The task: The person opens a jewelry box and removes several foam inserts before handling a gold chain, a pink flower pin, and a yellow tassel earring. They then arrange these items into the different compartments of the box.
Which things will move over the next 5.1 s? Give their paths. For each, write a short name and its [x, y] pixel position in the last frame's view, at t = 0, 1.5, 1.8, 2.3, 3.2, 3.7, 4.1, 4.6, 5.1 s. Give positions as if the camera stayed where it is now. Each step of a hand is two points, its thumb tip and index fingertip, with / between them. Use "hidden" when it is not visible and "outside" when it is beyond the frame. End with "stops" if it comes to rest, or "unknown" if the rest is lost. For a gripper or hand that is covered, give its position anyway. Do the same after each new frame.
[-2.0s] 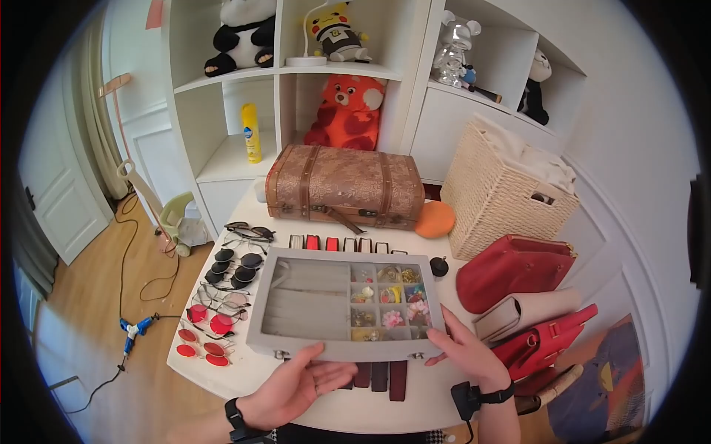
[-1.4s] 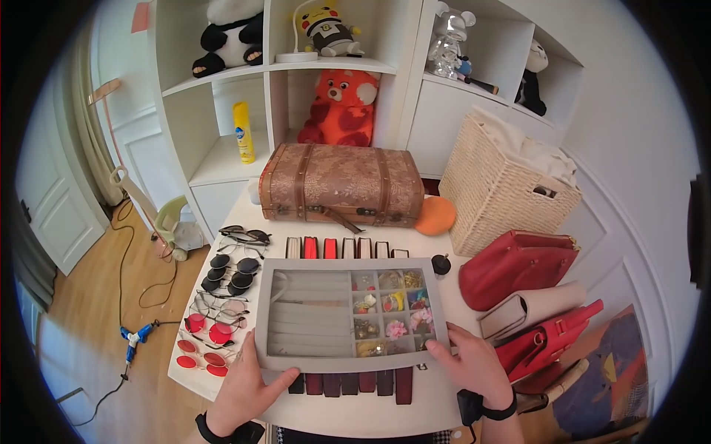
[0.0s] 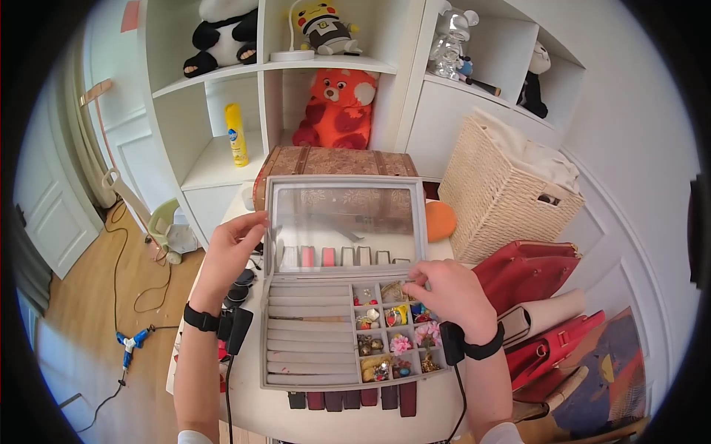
gold chain bracelet: [393, 292] [387, 256] [386, 262] [382, 253] [386, 255] [391, 260] [389, 261] [381, 260] [369, 266]
left hand: [260, 227]/[263, 214] [370, 257]/[380, 252] [363, 245]/[370, 248] [361, 257]/[364, 247] [377, 273]/[378, 256] [384, 272]/[394, 280] [377, 274]/[383, 277] [361, 265]/[365, 261] [349, 272]/[354, 263]
right hand: [406, 287]/[415, 279] [395, 254]/[394, 257] [402, 261]/[400, 257] [403, 253]/[399, 241] [395, 260]/[386, 244] [401, 242]/[398, 237] [404, 246]/[404, 240] [409, 256]/[405, 250] [397, 262]/[395, 256]

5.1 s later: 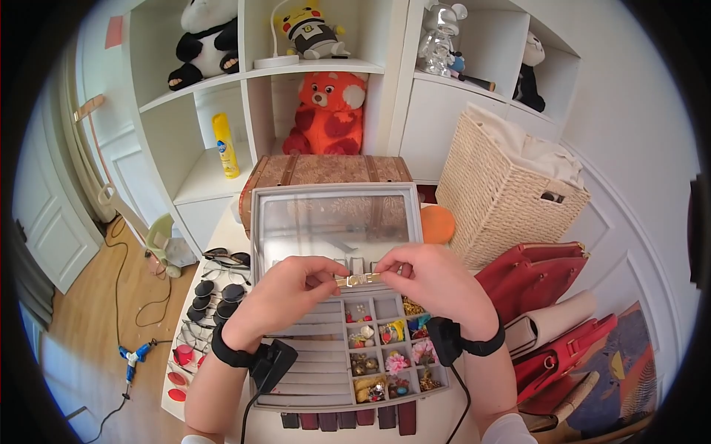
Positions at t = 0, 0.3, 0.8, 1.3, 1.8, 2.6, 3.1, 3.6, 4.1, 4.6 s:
gold chain bracelet: [359, 280] [362, 278] [371, 270] [367, 268] [362, 269] [364, 279] [370, 289] [368, 285] [407, 288] [384, 306]
left hand: [335, 287]/[342, 278] [356, 295]/[354, 278] [358, 285]/[360, 262] [359, 285]/[356, 262] [355, 277]/[351, 274] [355, 285]/[362, 276] [344, 297]/[347, 291] [338, 287]/[338, 285] [344, 296]/[342, 285] [341, 296]/[335, 281]
right hand: [387, 276]/[386, 268] [388, 272]/[388, 269] [393, 263]/[391, 261] [394, 260]/[392, 257] [387, 271]/[386, 265] [381, 276]/[376, 273] [393, 283]/[399, 278] [396, 285]/[401, 280] [418, 277]/[421, 271] [390, 298]/[390, 293]

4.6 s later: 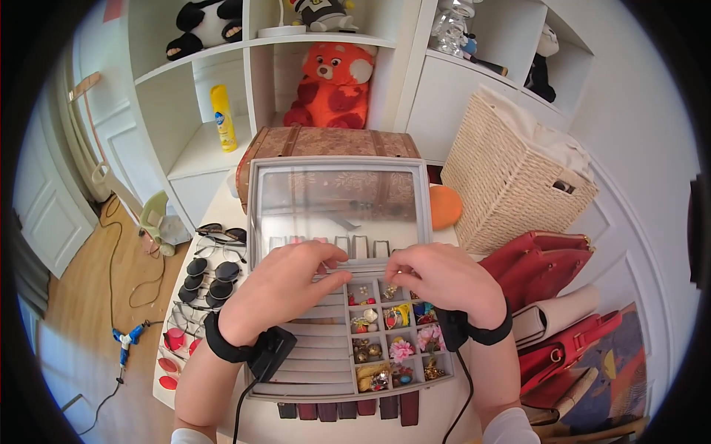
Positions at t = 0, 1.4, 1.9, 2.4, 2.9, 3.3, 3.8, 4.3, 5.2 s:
left hand: [346, 277]/[339, 260] [347, 280]/[336, 264] [348, 281]/[335, 264] [349, 286]/[336, 267] [347, 285]/[336, 267] [349, 288]/[338, 270] [348, 308]/[337, 304] [348, 305]/[337, 300] [321, 292]/[311, 280]
right hand: [397, 280]/[397, 275] [386, 276]/[387, 262] [390, 276]/[395, 267] [396, 282]/[399, 279] [394, 284]/[392, 280] [396, 276]/[393, 273] [396, 276]/[397, 269] [372, 350]/[377, 339] [371, 363]/[378, 347]

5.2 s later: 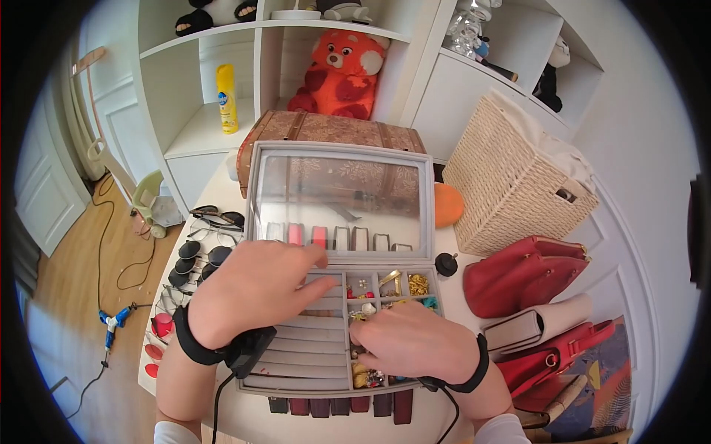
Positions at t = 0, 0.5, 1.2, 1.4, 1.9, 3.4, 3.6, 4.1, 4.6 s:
gray foam insert: [323, 305] [323, 305] [323, 305] [323, 303] [318, 282] [251, 238] [272, 254] [327, 303] [338, 304]
black hairpin: hidden hidden hidden hidden hidden hidden [369, 248] [425, 232] [425, 233]
left hand: [322, 282]/[312, 270] [301, 269]/[295, 257] [290, 294]/[284, 293] [292, 299]/[282, 296] [283, 296]/[276, 282] [257, 259]/[247, 246] [269, 271]/[260, 255] [287, 302]/[285, 288] [292, 304]/[292, 294]
right hand: [368, 359]/[376, 342] [370, 313]/[367, 307] [370, 312]/[372, 308] [368, 311]/[368, 305] [353, 304]/[353, 298] [319, 297]/[325, 290] [376, 269]/[380, 258] [424, 253]/[432, 243] [426, 253]/[434, 244]

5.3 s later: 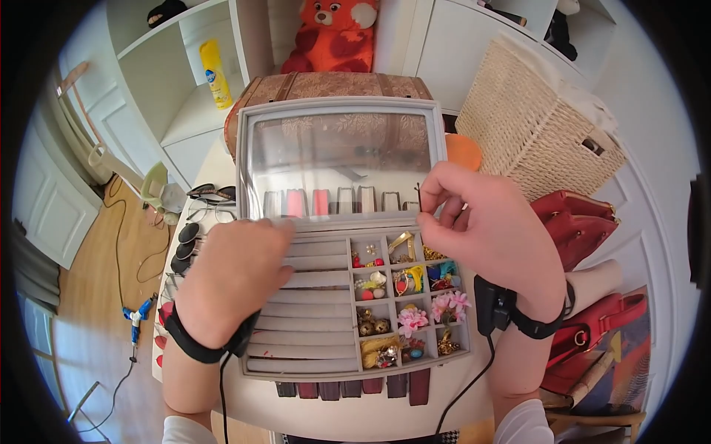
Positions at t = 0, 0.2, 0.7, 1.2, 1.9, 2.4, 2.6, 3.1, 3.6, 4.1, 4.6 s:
bundle of gray foam inserts: [314, 272] [326, 288] [317, 268] [311, 267] [312, 269] [314, 273] [319, 272] [321, 274] [321, 276] [315, 276] [304, 284]
black hairpin: [419, 198] [415, 200] [411, 200] [408, 201] [411, 201] [407, 208] [407, 209] [402, 218] [396, 218] [389, 218] [416, 213]
left hand: [281, 272]/[276, 254] [322, 289]/[324, 279] [299, 250]/[297, 246] [280, 238]/[281, 237] [290, 249]/[286, 232] [294, 263]/[290, 252] [298, 271]/[291, 250] [298, 294]/[308, 254] [307, 327]/[312, 256] [308, 323]/[313, 255] [314, 315]/[303, 277]
right hand: [427, 222]/[436, 208] [425, 225]/[432, 209] [426, 225]/[431, 212] [422, 224]/[428, 211] [425, 223]/[431, 212] [425, 227]/[431, 215] [425, 228]/[431, 218] [422, 234]/[429, 221] [416, 234]/[425, 223] [415, 238]/[425, 229] [433, 228]/[441, 219]

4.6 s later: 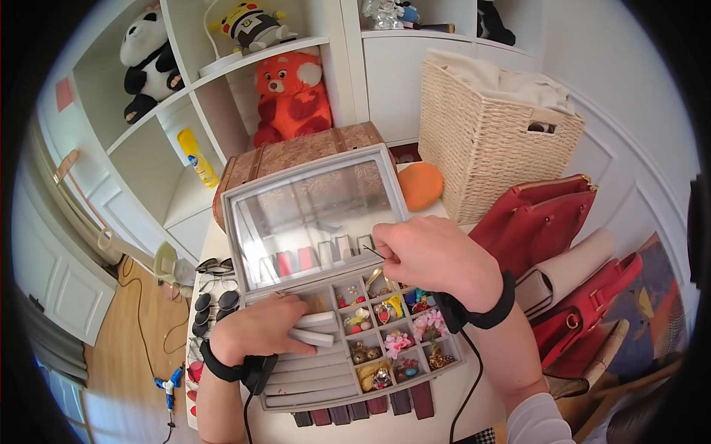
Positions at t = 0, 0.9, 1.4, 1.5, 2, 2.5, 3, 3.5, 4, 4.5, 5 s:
bundle of gray foam inserts: [309, 330] [319, 347] [324, 359] [325, 359] [324, 364] [307, 351] [225, 256] [200, 246] [187, 242] [189, 239] [193, 239]
black hairpin: [373, 252] [373, 251] [376, 253] [376, 252] [375, 252] [376, 251] [387, 260] [348, 265] [272, 317] [273, 327] [289, 337]
left hand: [312, 352]/[299, 323] [316, 372]/[308, 339] [314, 376]/[313, 346] [316, 378]/[314, 349] [320, 386]/[336, 357] [302, 371]/[313, 337] [244, 250]/[230, 220] [212, 232]/[204, 210] [192, 241]/[192, 210] [194, 240]/[190, 205] [199, 244]/[197, 210]
right hand: [392, 261]/[397, 251] [392, 259]/[394, 251] [392, 259]/[396, 252] [393, 261]/[396, 252] [392, 257]/[395, 252] [393, 260]/[397, 253] [407, 273]/[411, 266] [359, 274]/[364, 262] [284, 323]/[287, 318] [278, 319]/[282, 315] [296, 335]/[295, 328]

